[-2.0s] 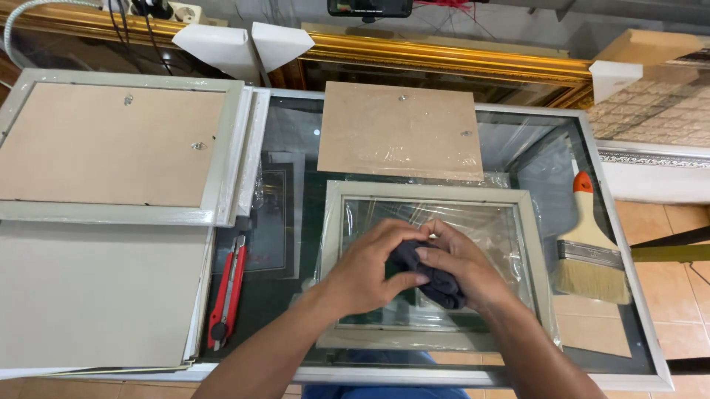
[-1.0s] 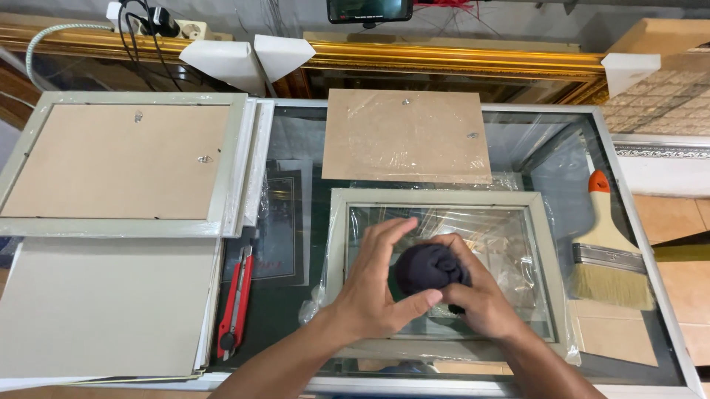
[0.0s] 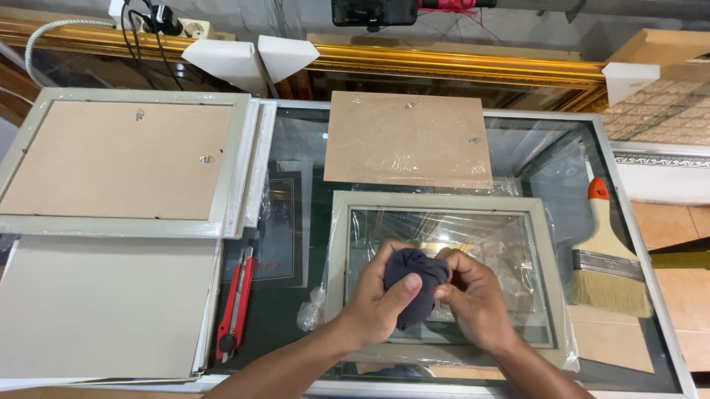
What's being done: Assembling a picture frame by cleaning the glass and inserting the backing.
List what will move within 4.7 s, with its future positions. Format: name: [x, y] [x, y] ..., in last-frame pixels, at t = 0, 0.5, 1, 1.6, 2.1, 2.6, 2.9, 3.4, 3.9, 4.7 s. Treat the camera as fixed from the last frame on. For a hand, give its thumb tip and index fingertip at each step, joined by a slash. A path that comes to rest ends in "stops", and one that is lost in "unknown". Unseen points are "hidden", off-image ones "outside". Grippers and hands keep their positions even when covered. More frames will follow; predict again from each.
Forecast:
dark navy cloth: [415, 282] [419, 276] [424, 272] [356, 215] [468, 216] [375, 216] [411, 217] [478, 233] [460, 221] hidden
pale gray picture frame with glass: [445, 276] [445, 276] [445, 276] [446, 273] [431, 265] [425, 272] [427, 272] [428, 268] stops
left hand: [417, 280]/[418, 262] [429, 286]/[421, 247] [439, 292]/[431, 244] [359, 218]/[345, 194] [478, 231]/[455, 206] [384, 223]/[361, 205] [422, 222]/[394, 209] [488, 234]/[466, 223] [465, 230]/[444, 214] [419, 229]/[395, 218]
right hand: [431, 291]/[441, 285] [437, 276]/[430, 254] [435, 268]/[436, 261] [545, 213]/[551, 202] [535, 215]/[535, 186] [522, 216]/[525, 194] [519, 213]/[517, 196] [519, 208]/[518, 193] [523, 204]/[520, 193] [525, 205]/[522, 194]

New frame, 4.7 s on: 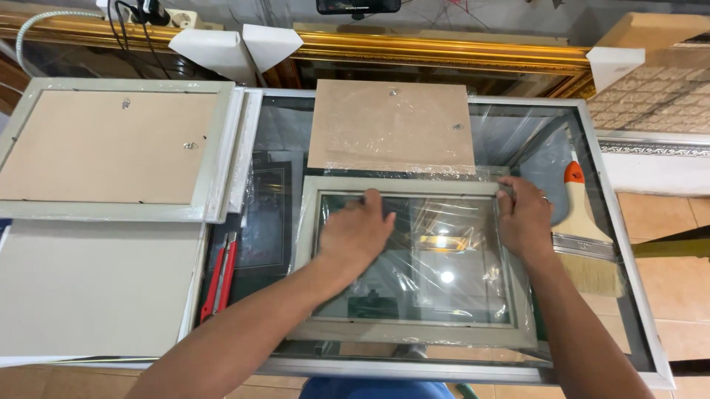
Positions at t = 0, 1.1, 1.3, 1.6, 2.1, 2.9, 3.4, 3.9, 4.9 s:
dark navy cloth: hidden [470, 223] [485, 241] [341, 247] [493, 237] [487, 250] [336, 271] [493, 257] [466, 272]
left hand: [391, 218]/[368, 207] [482, 252]/[472, 230] [483, 254]/[469, 231] [339, 257]/[326, 233] [492, 261]/[483, 238] [486, 279]/[477, 254] [329, 284]/[321, 251] [488, 281]/[485, 252] [463, 295]/[460, 262]

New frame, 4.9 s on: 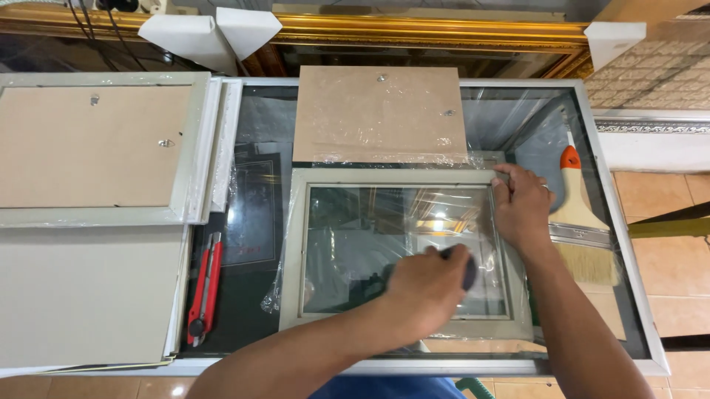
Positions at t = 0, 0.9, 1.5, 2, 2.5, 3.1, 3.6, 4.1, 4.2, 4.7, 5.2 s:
dark navy cloth: [464, 267] [494, 220] [507, 210] [330, 213] [471, 209] [305, 204] [475, 219] [305, 203] [317, 209] [437, 219] [370, 224]
pale gray picture frame with glass: [403, 252] [406, 259] [400, 259] [394, 253] [395, 256] [390, 253] stops
left hand: [461, 291]/[457, 257] [496, 237]/[476, 197] [324, 189]/[318, 162] [298, 186]/[293, 173] [299, 186]/[293, 175] [289, 179]/[289, 177] [294, 182]/[288, 176] [290, 176]/[287, 176] [301, 180]/[289, 175] stops
right hand: [497, 184]/[497, 171] [526, 176]/[519, 154] [489, 222]/[505, 180] [328, 230]/[333, 196] [466, 222]/[484, 198] [307, 218]/[310, 190] [472, 233]/[482, 205] [306, 217]/[309, 191] [320, 224]/[322, 195] [432, 233]/[440, 203] [374, 243]/[374, 210]

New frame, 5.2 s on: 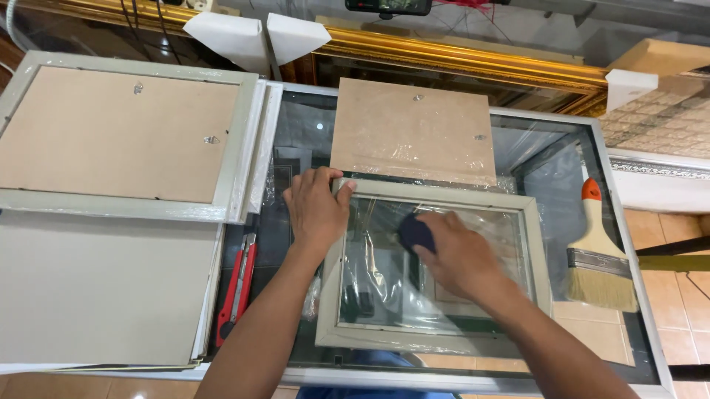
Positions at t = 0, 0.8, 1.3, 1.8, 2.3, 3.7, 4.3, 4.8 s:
dark navy cloth: [416, 233] [369, 243] [460, 249] [351, 248] [355, 206] [348, 285] [443, 278] [470, 269]
right hand: [420, 251]/[420, 219] [371, 264]/[374, 231] [460, 266]/[461, 238] [357, 264]/[358, 239] [361, 220]/[360, 197] [360, 309]/[343, 277] [445, 302]/[441, 266] [466, 285]/[473, 257]

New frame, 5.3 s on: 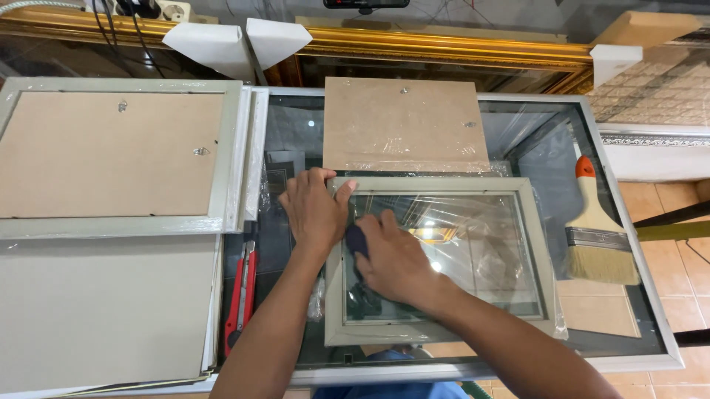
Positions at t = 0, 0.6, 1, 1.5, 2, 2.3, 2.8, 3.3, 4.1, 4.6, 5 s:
dark navy cloth: [356, 241] [470, 223] [348, 210] [349, 220] [506, 208] [525, 267] [389, 289] [518, 286] [495, 256] [347, 237] [509, 233]
left hand: [352, 185]/[333, 179] [342, 181]/[331, 178] [326, 177]/[326, 178] [329, 180]/[324, 181] [346, 185]/[327, 179] [350, 187]/[332, 180] [345, 184]/[325, 177] [352, 185]/[333, 177] [350, 183]/[332, 179] stops
right hand: [361, 257]/[362, 226] [467, 235]/[477, 212] [356, 223]/[353, 199] [355, 234]/[354, 210] [510, 221]/[506, 197] [539, 285]/[517, 259] [423, 300]/[388, 301] [541, 307]/[510, 284] [494, 275]/[493, 241] [351, 256]/[354, 224] [504, 245]/[520, 218]

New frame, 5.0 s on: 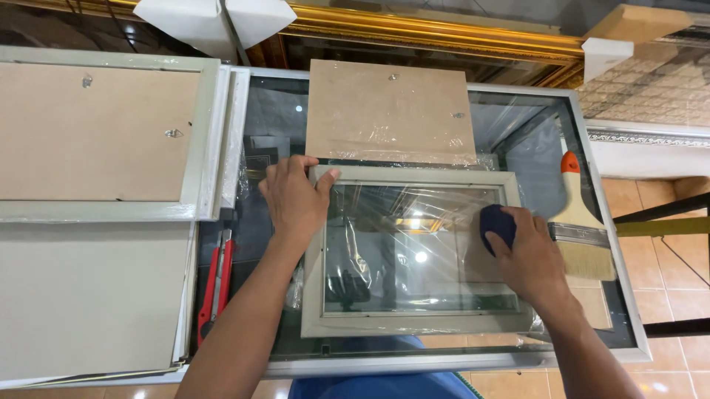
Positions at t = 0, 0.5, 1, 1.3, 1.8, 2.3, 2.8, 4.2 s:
dark navy cloth: [496, 226] [334, 198] [335, 207] [410, 199] [508, 283] [342, 283] [480, 245] [548, 128]
left hand: [334, 172]/[315, 167] [314, 167]/[313, 168] [312, 164]/[311, 169] [340, 171]/[316, 165] [340, 173]/[316, 165] [337, 166]/[313, 163] [336, 168]/[314, 164] [320, 170]/[320, 163]
right hand: [490, 239]/[507, 212] [339, 212]/[338, 184] [340, 218]/[341, 194] [413, 215]/[412, 189] [524, 304]/[503, 278] [365, 294]/[330, 276] [478, 263]/[481, 232] [568, 210]/[591, 225]

